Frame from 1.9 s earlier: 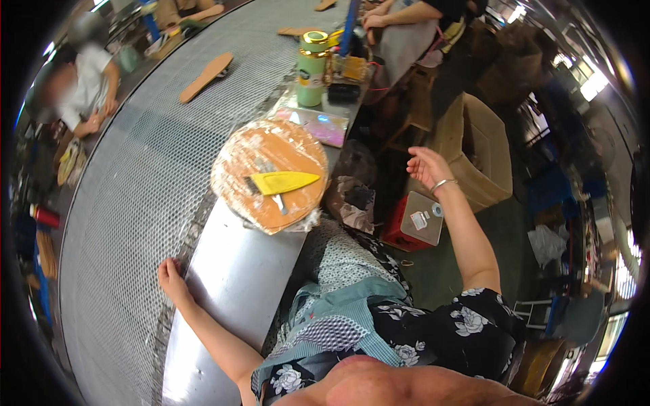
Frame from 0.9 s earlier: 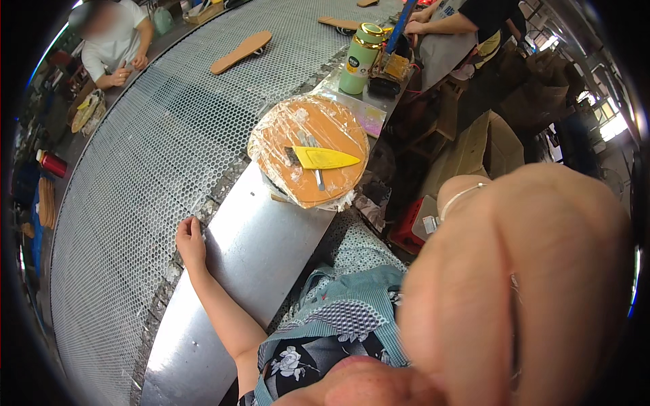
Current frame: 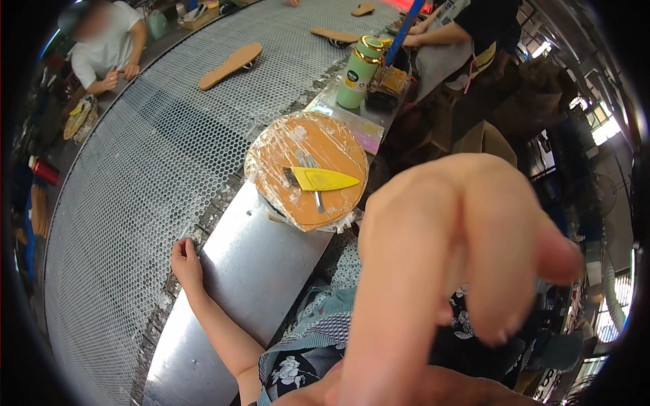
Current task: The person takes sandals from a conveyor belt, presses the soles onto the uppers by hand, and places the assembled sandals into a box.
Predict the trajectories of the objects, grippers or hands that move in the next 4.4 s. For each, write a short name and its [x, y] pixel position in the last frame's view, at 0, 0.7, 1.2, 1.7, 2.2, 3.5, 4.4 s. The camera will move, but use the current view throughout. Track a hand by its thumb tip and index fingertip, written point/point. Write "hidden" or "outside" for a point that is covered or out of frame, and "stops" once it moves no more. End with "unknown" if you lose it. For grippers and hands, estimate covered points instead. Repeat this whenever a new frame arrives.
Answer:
right hand: [564, 251]/[466, 329] [530, 158]/[484, 209] [529, 157]/[462, 216] [535, 179]/[488, 233] [515, 125]/[480, 183] [247, 81]/[257, 67] [240, 89]/[255, 83]

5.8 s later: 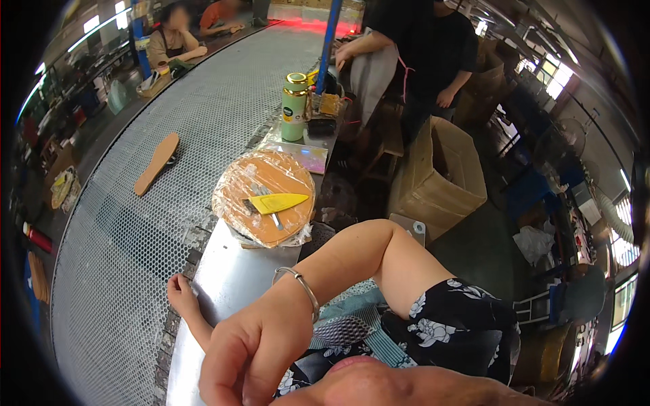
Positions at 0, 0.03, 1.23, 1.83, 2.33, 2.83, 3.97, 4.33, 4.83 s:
left hand: [180, 273]/[182, 274] [179, 273]/[181, 273] [213, 296]/[202, 298] [212, 293]/[204, 301] [214, 298]/[198, 303] [215, 381]/[195, 385] [203, 312]/[183, 311] [194, 317]/[184, 319] [180, 319]/[172, 321]
right hand: [259, 405]/outside [263, 403]/outside [277, 359]/[254, 347] [285, 348]/[263, 338] [296, 346]/[275, 340] [272, 348]/[263, 348] [392, 241]/[388, 229] [409, 250]/[411, 255] [355, 262]/[354, 259]

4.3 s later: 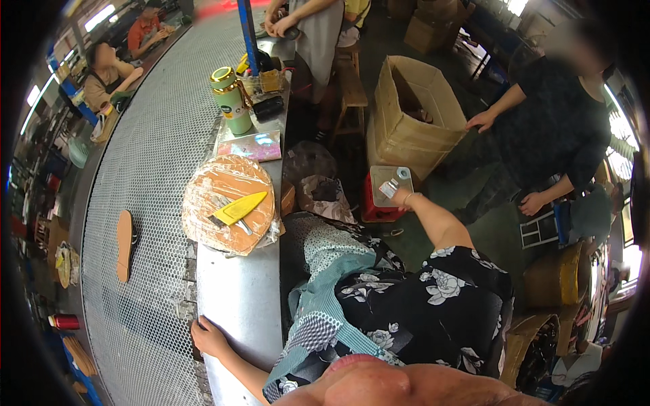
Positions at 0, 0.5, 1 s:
left hand: [200, 318]/[195, 322] [191, 323]/[188, 327] [188, 338]/[184, 339]
right hand: [389, 199]/[394, 203] [330, 227]/[330, 223] [257, 301]/[270, 293]

